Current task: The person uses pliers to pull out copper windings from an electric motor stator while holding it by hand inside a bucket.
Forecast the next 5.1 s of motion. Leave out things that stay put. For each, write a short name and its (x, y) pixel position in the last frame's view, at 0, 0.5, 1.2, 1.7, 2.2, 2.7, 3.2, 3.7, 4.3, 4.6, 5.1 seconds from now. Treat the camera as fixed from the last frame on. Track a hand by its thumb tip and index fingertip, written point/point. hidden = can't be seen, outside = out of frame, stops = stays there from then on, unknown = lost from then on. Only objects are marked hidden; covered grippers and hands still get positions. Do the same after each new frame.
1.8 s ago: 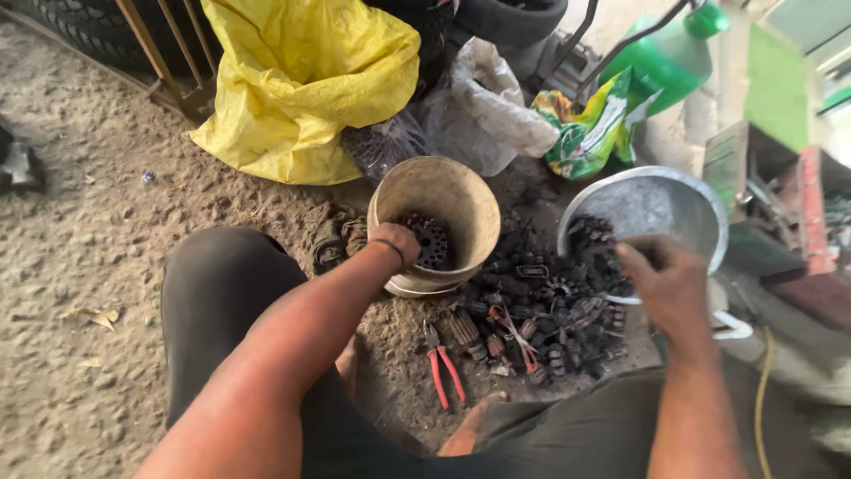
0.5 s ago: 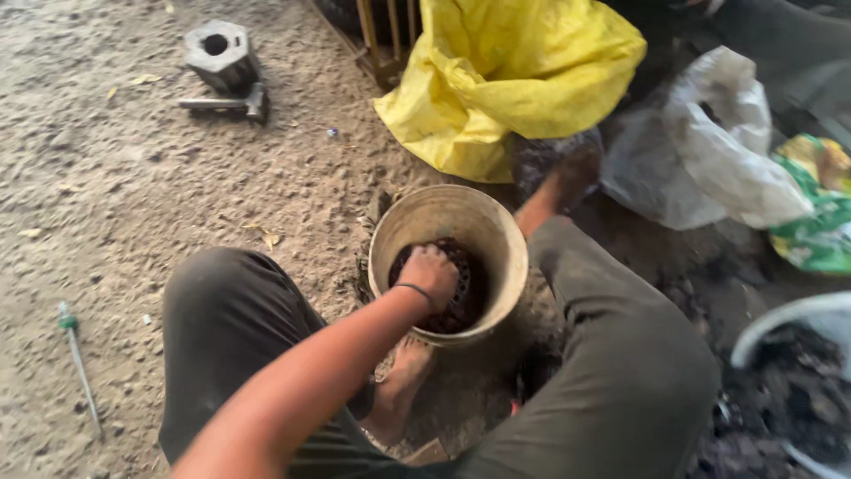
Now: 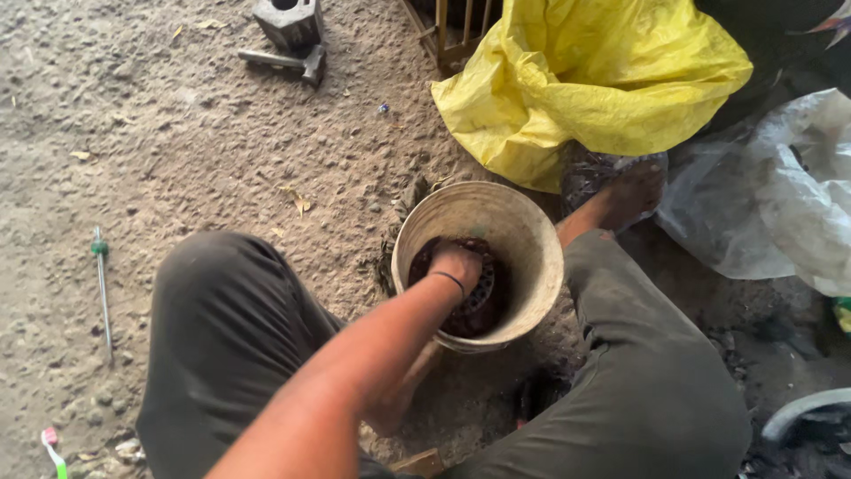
round motor stator with copper windings: (468, 279) (479, 246) (438, 254) (441, 270) (442, 276) (457, 276) (492, 292) (495, 286) (479, 276) (448, 233) (449, 227)
red-handled pliers: (556, 419) (628, 399) (746, 368) (520, 313) (516, 323) (525, 336) (567, 301) (591, 302) (582, 308) (596, 346) (523, 339)
left hand: (471, 269)/(468, 264) (471, 220)/(469, 229) (398, 217)/(433, 228) (434, 225)/(458, 234) (442, 263)/(447, 236) (451, 252)/(456, 243) (487, 287)/(479, 278) (480, 276)/(449, 245) (464, 235)/(467, 237) (436, 207)/(444, 208) (433, 201)/(443, 200)
right hand: (516, 150)/(515, 148) (560, 197)/(557, 195) (712, 354)/(681, 332) (510, 320)/(521, 304) (511, 319)/(519, 302) (513, 333)/(522, 335) (511, 303)/(513, 306) (542, 290)/(529, 288) (538, 308)/(534, 317) (545, 353)/(529, 318) (532, 336)/(490, 306)

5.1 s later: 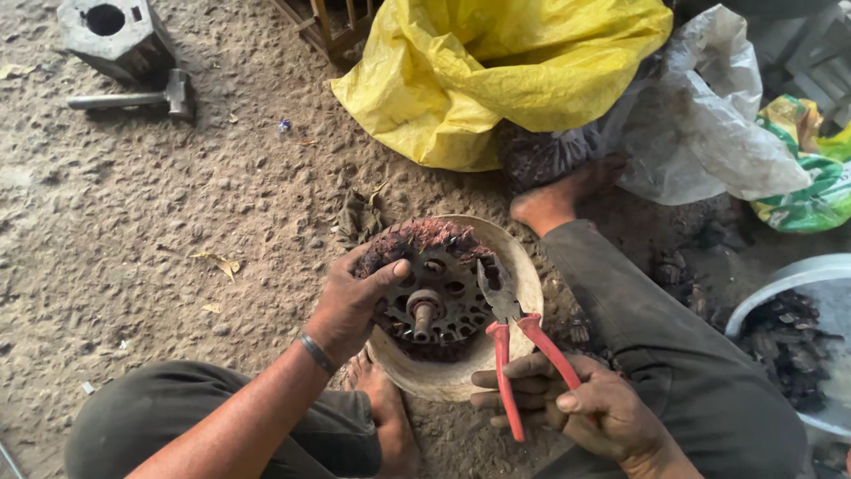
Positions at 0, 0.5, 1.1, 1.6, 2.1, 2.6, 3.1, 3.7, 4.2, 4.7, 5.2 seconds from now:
round motor stator with copper windings: (428, 286) (419, 268) (425, 289) (411, 274) (431, 296) (434, 291) (399, 256) (435, 303) (446, 303) (427, 307) (415, 299)
red-handled pliers: (515, 333) (515, 324) (515, 329) (469, 403) (497, 384) (507, 366) (473, 419) (493, 381) (495, 378) (474, 373) (491, 384)
left hand: (403, 266)/(406, 247) (412, 271)/(401, 252) (406, 264)/(396, 264) (386, 249)/(382, 248) (422, 288)/(409, 270) (432, 293)/(418, 266) (388, 232)/(375, 236) (431, 291)/(415, 279) (445, 314)/(426, 278) (408, 265)/(405, 278) (407, 265)/(396, 269)
right hand: (568, 401)/(506, 368) (549, 368)/(518, 372) (522, 376)/(539, 373) (476, 472)/(465, 463) outside/(481, 419) (534, 416)/(518, 433) (488, 476)/(481, 478) (529, 478)/(477, 414) (517, 424)/(511, 446) (477, 420)/(489, 400) (493, 451)/(481, 424)

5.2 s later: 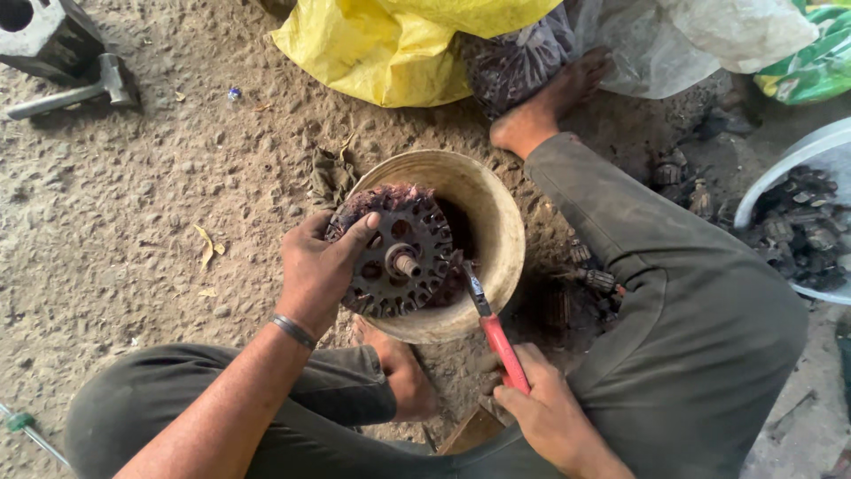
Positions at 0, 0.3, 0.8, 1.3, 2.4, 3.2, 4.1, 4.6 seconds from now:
round motor stator with copper windings: (391, 251) (393, 253) (407, 259) (412, 262) (427, 282) (389, 249) (412, 259) (425, 273)
red-handled pliers: (491, 325) (488, 328) (487, 330) (503, 329) (507, 345) (503, 331) (477, 312) (481, 317)
left hand: (373, 217)/(366, 223) (377, 229)/(365, 232) (398, 244)/(384, 234) (404, 271)/(380, 252) (429, 266)/(402, 258) (381, 223)/(356, 232) (417, 246)/(389, 235) (413, 238)/(402, 242)
right hand: (498, 390)/(485, 365) (516, 413)/(478, 362) (536, 417)/(471, 367) (551, 389)/(512, 382) (506, 397)/(511, 408) (523, 395)/(514, 363) (483, 366)/(490, 374) (485, 387)/(484, 398)

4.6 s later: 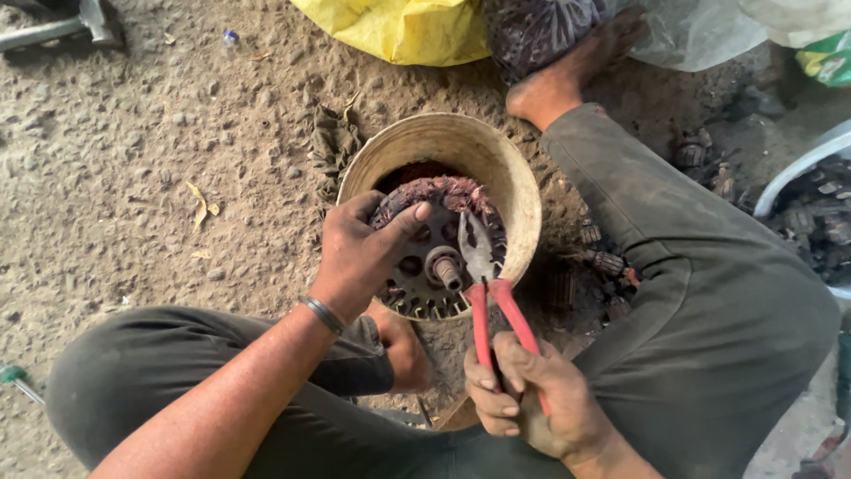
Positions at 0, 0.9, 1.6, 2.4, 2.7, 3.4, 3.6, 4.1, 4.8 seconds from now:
round motor stator with copper windings: (436, 247) (429, 249) (415, 237) (417, 244) (411, 228) (415, 244) (417, 245) (415, 237) (425, 239)
red-handled pliers: (491, 295) (561, 249) (530, 288) (508, 249) (524, 267) (513, 277) (512, 282) (510, 266) (519, 243)
left hand: (425, 209)/(412, 213) (409, 207)/(408, 214) (407, 222)/(386, 222) (399, 207)/(388, 223) (378, 190)/(381, 199) (401, 222)/(392, 220) (406, 229)/(394, 219) (406, 211)/(387, 212) (431, 215)/(403, 210)
right hand: (491, 367)/(490, 377) (561, 283)/(582, 285) (581, 363)/(532, 329) (529, 293)/(544, 287) (533, 314)/(537, 305) (563, 353)/(509, 319) (563, 349)/(516, 326) (526, 316)/(543, 322) (527, 297)/(552, 311)

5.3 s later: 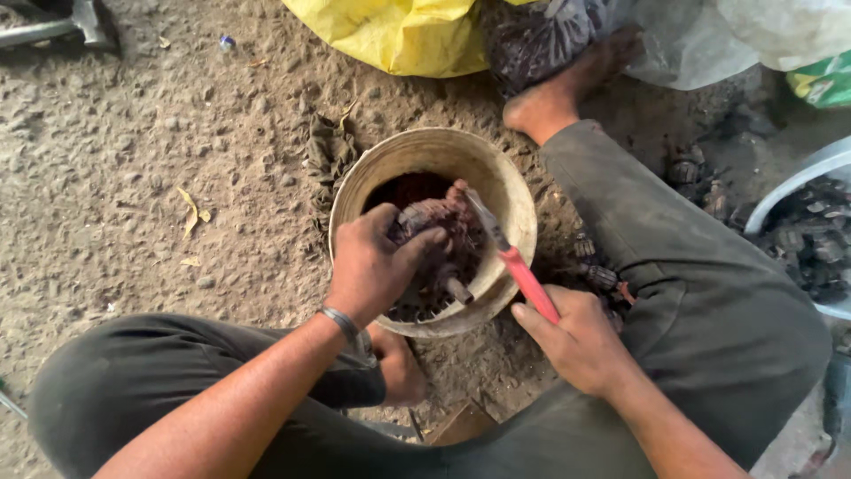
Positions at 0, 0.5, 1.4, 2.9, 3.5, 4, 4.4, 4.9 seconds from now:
round motor stator with copper windings: (428, 253) (423, 243) (425, 255) (426, 236) (425, 239) (403, 217) (387, 218) (393, 224)
red-handled pliers: (512, 261) (534, 293) (508, 303) (520, 276) (514, 293) (538, 286) (544, 264) (537, 260)
left hand: (435, 238)/(404, 238) (423, 225)/(402, 210) (425, 248)/(411, 226) (432, 222)/(405, 209) (430, 225)/(402, 212) (398, 191)/(368, 201) (385, 188)/(356, 187) (393, 192)/(359, 201)
right hand: (524, 314)/(546, 331) (559, 349)/(547, 329) (576, 351)/(516, 340) (541, 333)/(537, 286) (531, 344)/(540, 330) (545, 336)/(565, 334) (568, 309)/(570, 287) (587, 314)/(573, 276)

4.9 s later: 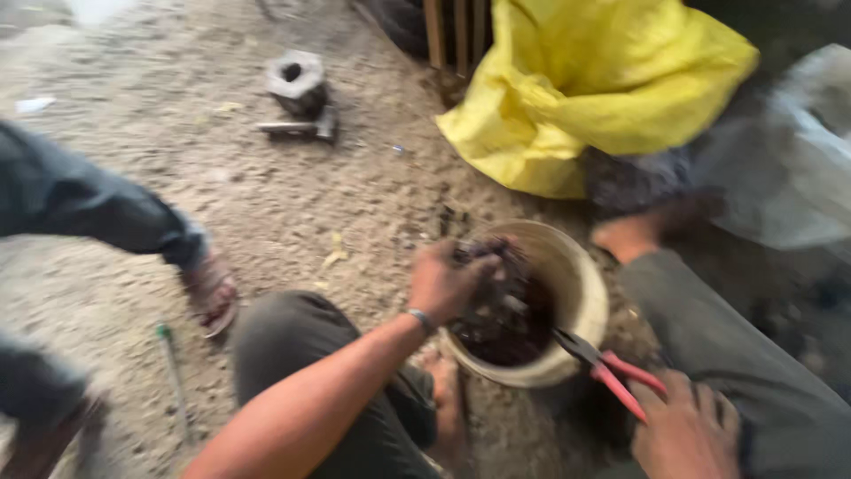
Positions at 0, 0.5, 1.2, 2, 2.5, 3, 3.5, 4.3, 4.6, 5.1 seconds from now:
round motor stator with copper windings: (489, 286) (494, 295) (518, 309) (484, 300) (493, 312) (494, 319) (482, 319) (493, 323) (499, 324) (494, 312)
red-handled pliers: (604, 366) (600, 333) (588, 319) (624, 346) (613, 342) (604, 334) (556, 358) (605, 352) (599, 345) (557, 353)
left hand: (496, 262)/(468, 264) (490, 257)/(477, 263) (488, 255)/(500, 268) (482, 289)/(505, 287) (490, 309)/(508, 303) (491, 309)/(507, 320) (482, 323)/(501, 310) (487, 309)/(505, 313) (494, 295)/(514, 312) (500, 318)/(516, 291)
right hand: (649, 434)/(639, 391) (599, 381)/(606, 370) (561, 330)/(559, 349) (609, 395)/(598, 364) (619, 398)/(628, 354) (630, 387)/(626, 353) (561, 399)/(543, 421) (614, 411)/(621, 364) (612, 411)/(621, 359) (562, 397)/(537, 404)

